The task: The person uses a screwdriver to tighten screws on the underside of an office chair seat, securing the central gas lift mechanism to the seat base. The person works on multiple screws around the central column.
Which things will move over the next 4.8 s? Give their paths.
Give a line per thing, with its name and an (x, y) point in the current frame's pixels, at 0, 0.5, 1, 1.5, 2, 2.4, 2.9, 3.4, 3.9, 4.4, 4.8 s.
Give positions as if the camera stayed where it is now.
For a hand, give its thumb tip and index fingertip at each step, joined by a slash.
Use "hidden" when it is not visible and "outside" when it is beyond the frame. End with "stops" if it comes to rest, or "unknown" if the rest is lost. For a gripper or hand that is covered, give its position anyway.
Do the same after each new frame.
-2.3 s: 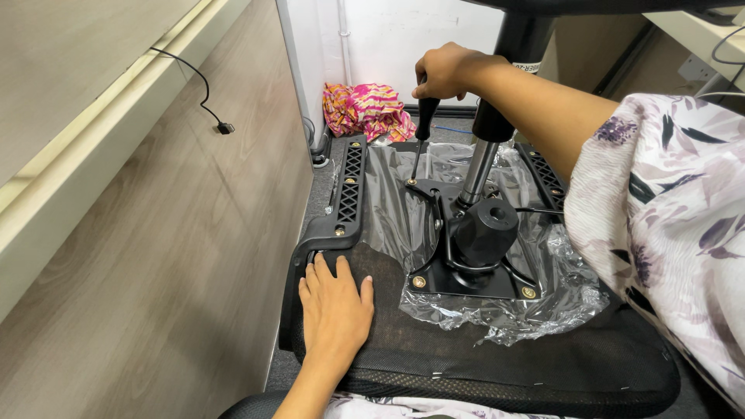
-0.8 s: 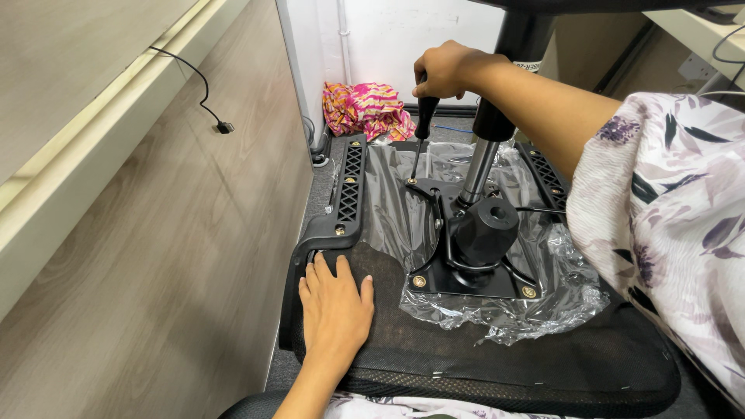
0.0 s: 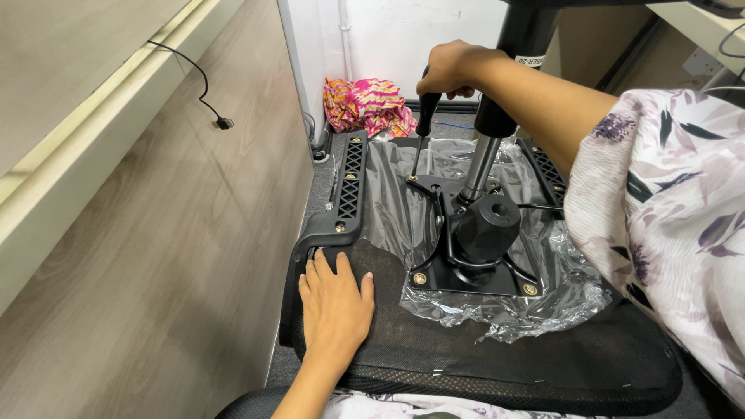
right hand: (419, 90)/(450, 94) (416, 84)/(459, 91) (422, 96)/(419, 82) (424, 88)/(443, 83) (420, 101)/(426, 81) (408, 78)/(450, 85) (435, 103)/(416, 91) (415, 83)/(449, 71) (428, 101)/(416, 82) (416, 87)/(441, 84) (432, 102)/(415, 87)

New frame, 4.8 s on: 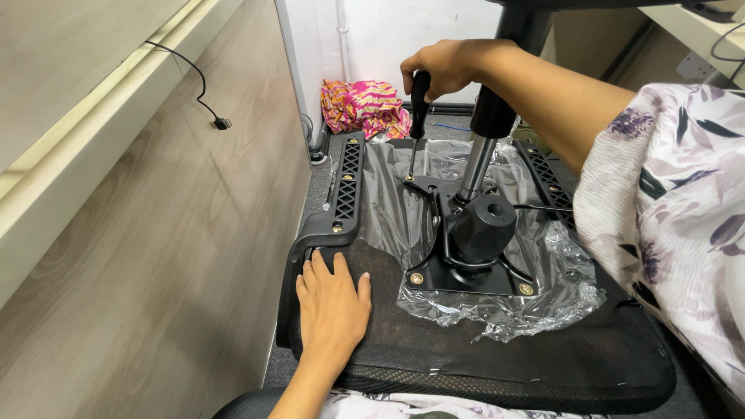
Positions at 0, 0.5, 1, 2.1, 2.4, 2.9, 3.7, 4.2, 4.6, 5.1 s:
right hand: (430, 103)/(413, 88) (408, 83)/(444, 88) (431, 109)/(419, 97) (418, 108)/(423, 94) (408, 87)/(448, 102) (434, 113)/(417, 94) (427, 104)/(423, 97) (416, 92)/(435, 86) (415, 83)/(430, 74) (414, 85)/(429, 76)

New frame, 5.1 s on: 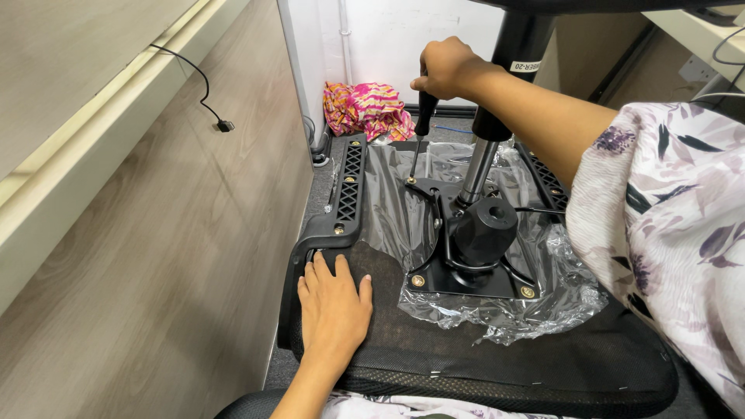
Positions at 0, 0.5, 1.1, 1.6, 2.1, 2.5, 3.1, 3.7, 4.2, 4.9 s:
right hand: (415, 87)/(430, 78) (408, 92)/(445, 88) (430, 101)/(413, 89) (408, 84)/(447, 91) (425, 96)/(410, 90) (411, 94)/(432, 70) (429, 94)/(411, 78) (409, 77)/(435, 81) (409, 78)/(427, 76) (404, 84)/(421, 72)

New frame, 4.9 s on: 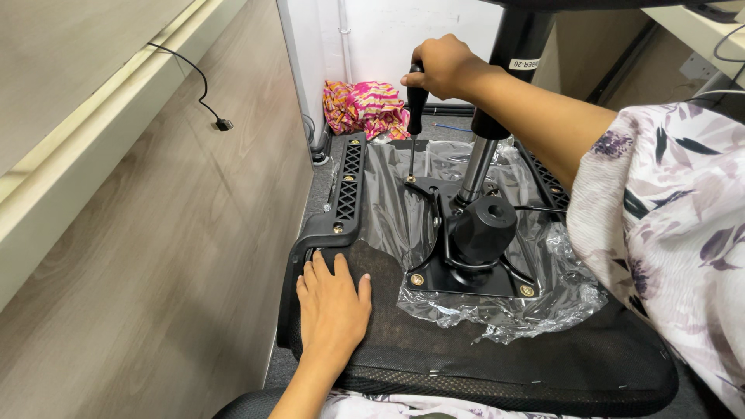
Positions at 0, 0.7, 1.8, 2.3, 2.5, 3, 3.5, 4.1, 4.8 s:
right hand: (403, 82)/(421, 70) (407, 89)/(402, 78) (427, 95)/(416, 69) (409, 79)/(435, 81) (419, 89)/(415, 81) (411, 82)/(421, 73) (406, 88)/(438, 90) (405, 87)/(417, 76) (402, 99)/(419, 78)

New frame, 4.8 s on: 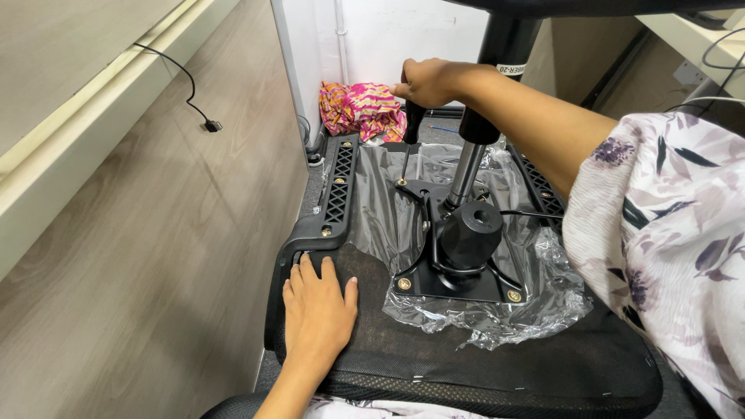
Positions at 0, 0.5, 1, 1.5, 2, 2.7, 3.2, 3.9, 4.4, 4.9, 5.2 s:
right hand: (395, 101)/(413, 81) (407, 95)/(432, 102) (397, 106)/(406, 94) (417, 99)/(417, 87) (410, 98)/(399, 83) (401, 95)/(426, 101) (402, 101)/(398, 88) (413, 100)/(418, 88) (421, 102)/(409, 104) (409, 101)/(407, 63) (389, 98)/(413, 84)

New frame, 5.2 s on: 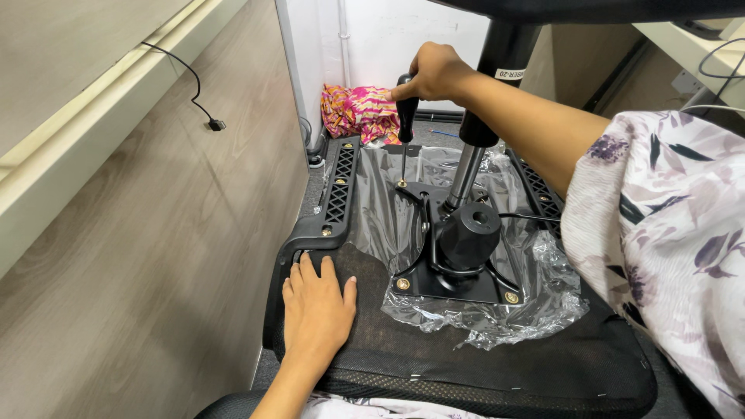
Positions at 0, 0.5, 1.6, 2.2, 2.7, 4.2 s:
right hand: (392, 100)/(416, 87) (421, 101)/(407, 104) (417, 89)/(416, 79) (416, 90)/(415, 79) (410, 88)/(430, 82) (412, 83)/(427, 86)

